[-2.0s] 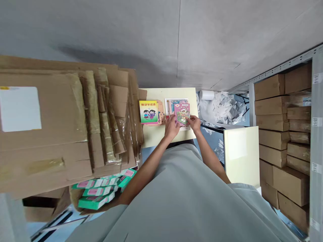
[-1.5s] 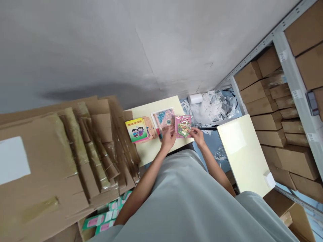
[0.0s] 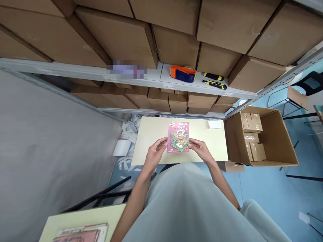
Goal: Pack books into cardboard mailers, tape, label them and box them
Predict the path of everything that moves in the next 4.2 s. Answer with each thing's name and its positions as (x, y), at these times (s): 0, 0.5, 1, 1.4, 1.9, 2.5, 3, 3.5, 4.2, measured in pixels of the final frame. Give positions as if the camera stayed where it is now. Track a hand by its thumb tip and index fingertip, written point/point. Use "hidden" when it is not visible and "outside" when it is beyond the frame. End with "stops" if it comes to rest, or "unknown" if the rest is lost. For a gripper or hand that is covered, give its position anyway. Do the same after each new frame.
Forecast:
small pink picture book: (178, 137) (173, 130) (167, 126) (166, 122) (170, 129) (167, 129) (169, 128) (168, 130) (168, 134)
left hand: (168, 142)/(169, 139) (157, 135)/(162, 130) (155, 128)/(155, 121) (154, 125)/(152, 114) (157, 130)/(158, 129) (155, 132)/(153, 122) (155, 132)/(153, 123) (155, 133)/(156, 125) (154, 135)/(155, 129)
right hand: (188, 145)/(186, 139) (182, 138)/(180, 134) (176, 125)/(177, 123) (176, 127)/(180, 127) (178, 131)/(179, 130) (179, 132)/(180, 126) (180, 132)/(178, 131) (180, 132)/(183, 127) (182, 134)/(176, 134)

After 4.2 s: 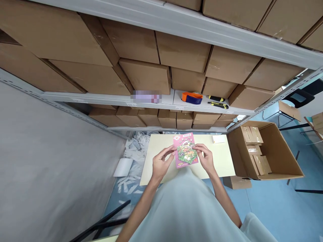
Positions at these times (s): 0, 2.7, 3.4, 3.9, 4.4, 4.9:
small pink picture book: (185, 150) (159, 144) stops
translucent white foam wrap sheet: (180, 160) (180, 160) (155, 162) (163, 166) (206, 157) (211, 158)
right hand: (197, 150)/(192, 150) (164, 149)/(164, 147) (178, 162)/(180, 163) (185, 161)/(186, 162) (220, 156)/(220, 158) (224, 157)/(225, 159)

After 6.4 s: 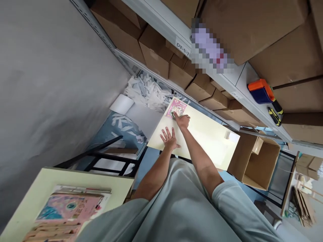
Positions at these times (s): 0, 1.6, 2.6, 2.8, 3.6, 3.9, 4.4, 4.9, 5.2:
small pink picture book: (176, 109) (221, 153) (220, 152) (222, 154) (217, 149) (213, 149) (216, 150) stops
translucent white foam wrap sheet: (189, 140) (202, 144) (211, 151) (217, 153) (220, 154) (220, 154) (231, 165) stops
yellow and black utility knife: (275, 116) (275, 116) (275, 116) (275, 116) (275, 116) (275, 116) (275, 116) (275, 116) (268, 113)
left hand: (182, 146)/(171, 128) (197, 147)/(197, 138) (210, 163)/(213, 154) unknown
right hand: (173, 114)/(183, 115) (222, 156)/(221, 158) (224, 158)/(222, 157) (225, 158)/(223, 159) (212, 152)/(210, 152) (211, 153)/(211, 150) (224, 146)/(224, 142) (263, 122)/(266, 115) (265, 119)/(265, 113)

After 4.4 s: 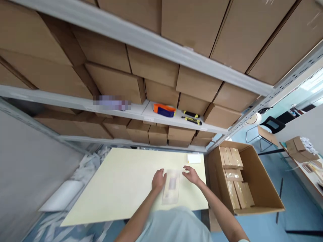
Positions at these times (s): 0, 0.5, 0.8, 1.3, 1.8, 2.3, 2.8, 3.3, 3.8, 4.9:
translucent white foam wrap sheet: (170, 186) (170, 186) (170, 186) (170, 186) (170, 186) (170, 186) (175, 182) (175, 179) (176, 180) (178, 181)
yellow and black utility knife: (192, 120) (192, 120) (185, 120) (185, 127) (182, 183) (182, 184) (170, 177) (168, 177) (168, 177) (168, 180)
left hand: (164, 173)/(166, 170) (183, 127)/(185, 123) (183, 126)/(186, 122) (181, 134)/(183, 133) (182, 176)/(180, 183) (168, 190)/(168, 187) (163, 174)/(163, 176) (166, 172)/(164, 175) stops
right hand: (182, 172)/(181, 168) (189, 128)/(188, 122) (189, 125)/(187, 121) (191, 133)/(188, 129) (180, 186)/(181, 179) (179, 188)/(180, 184) (168, 179)/(173, 172) (167, 180)/(172, 172) (168, 180)/(171, 172) (168, 188)/(170, 176)

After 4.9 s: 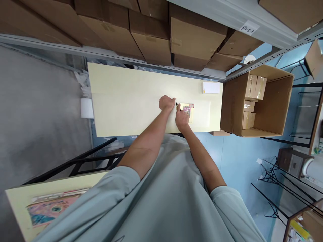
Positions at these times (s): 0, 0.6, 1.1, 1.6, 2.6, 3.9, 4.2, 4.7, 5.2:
yellow and black utility knife: (178, 108) (178, 112) (178, 117) (177, 121) (177, 136) outside outside stops
left hand: (174, 99)/(172, 101) (174, 100)/(173, 101) (174, 100)/(172, 102) (174, 99)/(171, 102) (172, 101)/(170, 103) (213, 58)/(213, 56) (181, 97)/(181, 96) (177, 122)/(177, 118) (188, 124)/(186, 118)
right hand: (179, 115)/(180, 104) (180, 119)/(179, 108) (179, 124)/(178, 112) (178, 129)/(179, 119) (179, 145)/(178, 134) outside (225, 45)/(224, 35) (205, 118)/(207, 117) (214, 118)/(212, 119)

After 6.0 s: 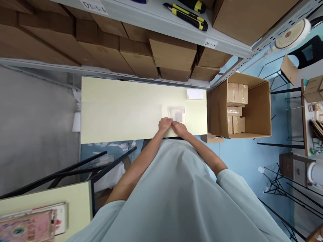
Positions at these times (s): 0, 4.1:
small pink picture book: (176, 116) (169, 141)
translucent white foam wrap sheet: (174, 116) (168, 134)

